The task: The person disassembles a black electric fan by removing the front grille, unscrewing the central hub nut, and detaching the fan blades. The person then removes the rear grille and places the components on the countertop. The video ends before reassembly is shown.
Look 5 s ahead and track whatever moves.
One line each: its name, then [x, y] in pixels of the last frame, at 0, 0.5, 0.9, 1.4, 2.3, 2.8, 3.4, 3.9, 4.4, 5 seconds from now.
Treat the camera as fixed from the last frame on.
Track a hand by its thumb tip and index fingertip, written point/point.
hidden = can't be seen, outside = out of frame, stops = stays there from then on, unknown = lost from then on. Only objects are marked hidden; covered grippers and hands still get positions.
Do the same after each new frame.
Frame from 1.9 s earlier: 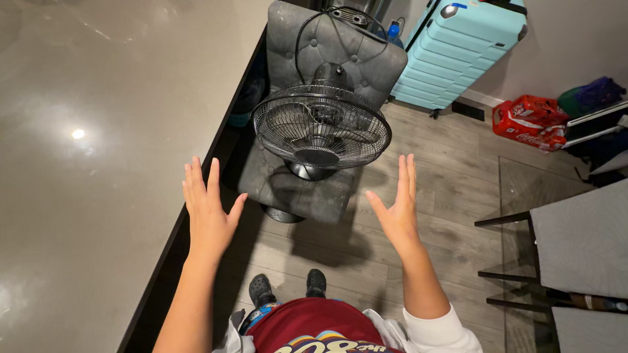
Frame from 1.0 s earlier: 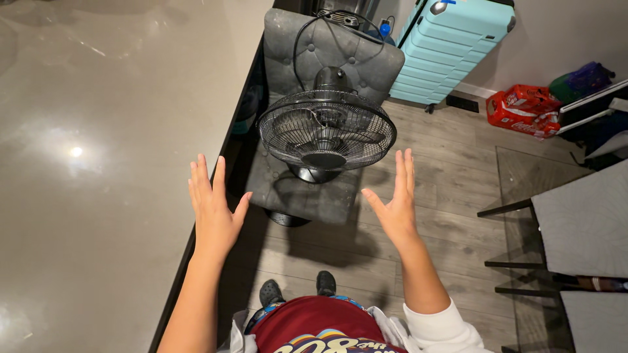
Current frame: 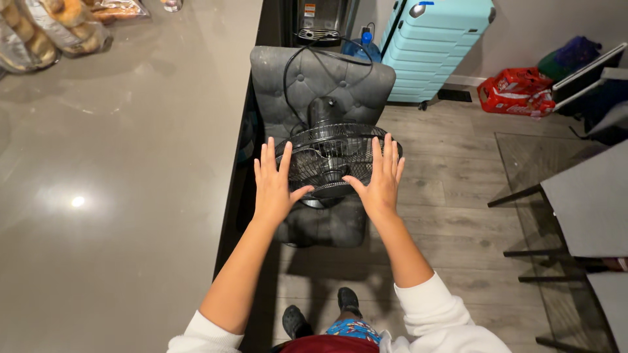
black electric fan: [327, 152] [333, 137] [360, 104] [376, 103] [363, 107] [350, 97] [343, 73] [347, 59] [363, 91] [364, 91]
round wire front grille: [332, 172] [337, 146] [366, 105] [384, 102] [368, 106] [354, 95] [345, 71] [348, 50] [365, 93] [367, 93]
left hand: [311, 190]/[288, 143] [322, 161]/[296, 103] [322, 148]/[287, 88] [330, 149]/[297, 88] [328, 151]/[304, 87] [327, 149]/[307, 85] [319, 152]/[309, 85] [314, 156]/[301, 90] [304, 153]/[284, 89] [306, 154]/[284, 89]
right hand: [344, 179]/[377, 139] [332, 151]/[360, 105] [348, 104]/[352, 87] [342, 88]/[320, 80] [344, 93]/[325, 84] [348, 90]/[325, 82] [342, 91]/[337, 85] [353, 89]/[333, 78] [385, 145]/[384, 165] [381, 149]/[386, 159]

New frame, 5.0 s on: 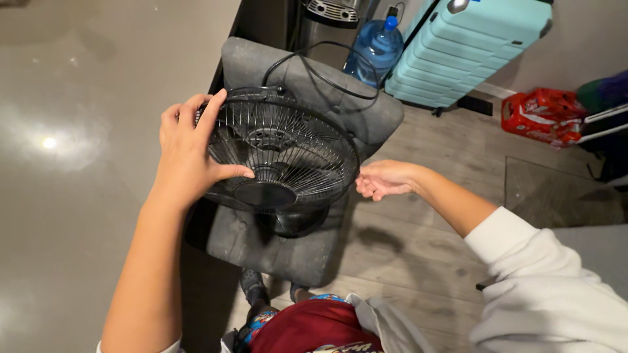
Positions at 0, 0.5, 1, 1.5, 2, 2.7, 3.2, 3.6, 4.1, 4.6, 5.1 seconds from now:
black electric fan: [278, 152] [274, 156] [275, 153] [266, 157] [283, 178] [311, 184] [310, 188] [306, 188] [296, 190] [299, 195] [308, 190]
round wire front grille: [271, 165] [269, 169] [269, 168] [260, 173] [281, 191] [309, 214] [310, 218] [310, 219] [300, 220] [301, 223] [313, 214]
left hand: [247, 178]/[222, 94] [246, 183]/[218, 98] [246, 183]/[219, 96] [236, 189]/[204, 102] [273, 200]/[238, 122] [315, 231]/[302, 167] [314, 239]/[303, 182] [317, 237]/[309, 180] [309, 240]/[281, 181] [199, 192]/[218, 198] [234, 199]/[238, 203]
right hand: [357, 172]/[360, 185] [358, 166]/[352, 176] [363, 172]/[347, 178] [361, 172]/[357, 179] [290, 116]/[313, 119] [341, 169]/[375, 167] [335, 187]/[354, 199] [341, 178]/[367, 185] [352, 190]/[365, 173] [337, 203]/[344, 182] [350, 191]/[356, 169]

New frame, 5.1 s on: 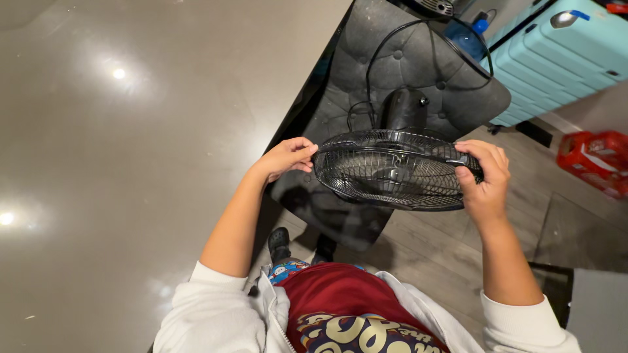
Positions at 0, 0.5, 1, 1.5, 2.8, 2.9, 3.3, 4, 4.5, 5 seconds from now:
black electric fan: [397, 157] [395, 157] [395, 158] [403, 157] [386, 148] [385, 149] [382, 150] [394, 137] [401, 135] [401, 136]
round wire front grille: [394, 181] [395, 182] [394, 185] [396, 186] [358, 192] [357, 194] [352, 196] [364, 182] [376, 179] [376, 182]
left hand: [316, 147]/[314, 153] [316, 145]/[316, 154] [321, 156]/[311, 169] [314, 155]/[312, 165] [313, 162]/[334, 165] [315, 161]/[336, 163] [310, 160]/[335, 164] [301, 155]/[302, 157] [303, 151]/[306, 151] [305, 151]/[306, 146]
right hand: [453, 167]/[460, 149] [457, 167]/[463, 154] [456, 170]/[463, 158] [462, 170]/[466, 155] [418, 185]/[404, 176] [415, 184]/[402, 176] [416, 185]/[408, 180] [452, 197]/[454, 186] [447, 196]/[454, 188] [444, 196]/[452, 188]

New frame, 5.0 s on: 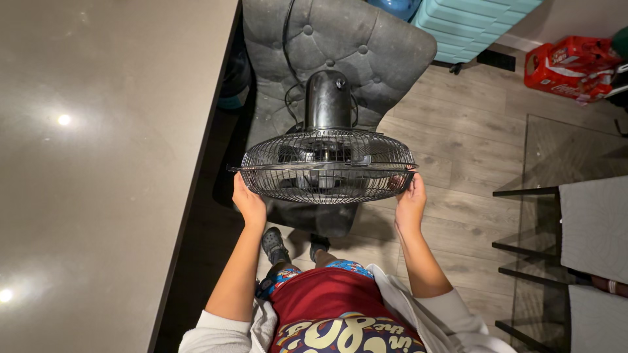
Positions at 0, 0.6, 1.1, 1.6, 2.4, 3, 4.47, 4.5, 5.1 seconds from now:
black electric fan: [327, 142] [328, 138] [311, 128] stops
round wire front grille: [327, 184] [334, 181] [321, 213] [317, 221] [291, 226] [209, 247] [97, 196] [97, 196] [86, 208]
left hand: [243, 175]/[246, 166] [239, 174]/[248, 170] [247, 175]/[246, 168] [230, 188]/[246, 178] [158, 229]/[199, 207] [60, 308]/[73, 269] outside outside outside
right hand: [399, 179]/[406, 168] [404, 181]/[409, 172] [374, 187]/[366, 185] [373, 190]/[368, 191] [361, 188]/[358, 190] [283, 169]/[269, 158] [171, 176]/[172, 156] [171, 176]/[172, 156] [237, 177]/[233, 166]

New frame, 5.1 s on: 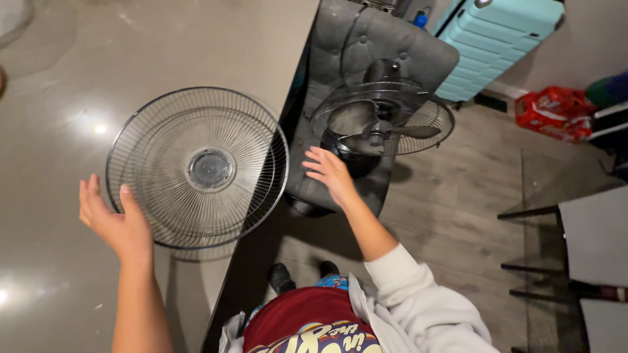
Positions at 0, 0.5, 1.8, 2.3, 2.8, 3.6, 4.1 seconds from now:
black electric fan: [379, 118] [379, 118] [386, 108] stops
round wire front grille: [201, 168] [221, 168] stops
left hand: [126, 193]/[97, 183] [340, 168]/[338, 159] [354, 131]/[349, 134] [353, 130]/[347, 136] [357, 128]/[354, 128] stops
right hand: [323, 153]/[314, 148] [435, 159]/[430, 163] [387, 142]/[379, 152] [381, 138]/[378, 146] [387, 140]/[374, 150] [385, 141]/[385, 153] [395, 144]/[380, 154]

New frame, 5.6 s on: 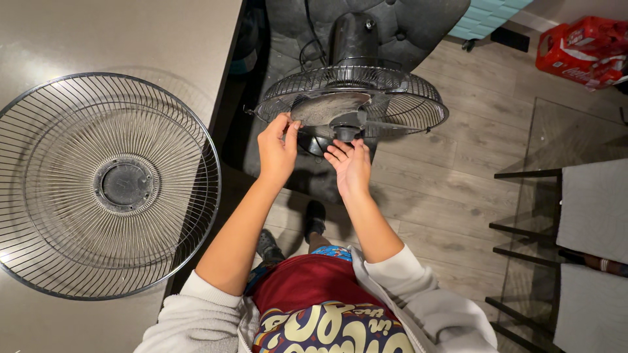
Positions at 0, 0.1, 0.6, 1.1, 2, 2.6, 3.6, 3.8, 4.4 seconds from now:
black electric fan: [351, 92] [351, 93] [352, 91] [348, 83] [347, 56] [349, 61] [345, 60] [344, 60] [338, 62]
black hub nut: [345, 133] [346, 134] [346, 131] [342, 121] [341, 81] [340, 88] [338, 85] [340, 87] [332, 88]
left hand: [296, 123]/[295, 125] [297, 123]/[294, 123] [297, 122]/[294, 122] [296, 105]/[293, 108] [299, 50]/[291, 51] [295, 52]/[284, 59] [285, 55]/[279, 55] stops
right hand: [362, 138]/[352, 139] [362, 139]/[352, 140] [348, 133]/[342, 137] [348, 123]/[339, 130] [352, 81]/[334, 93] [350, 87]/[331, 100] [351, 97]/[336, 104] [336, 106]/[349, 91] [324, 107]/[340, 92]

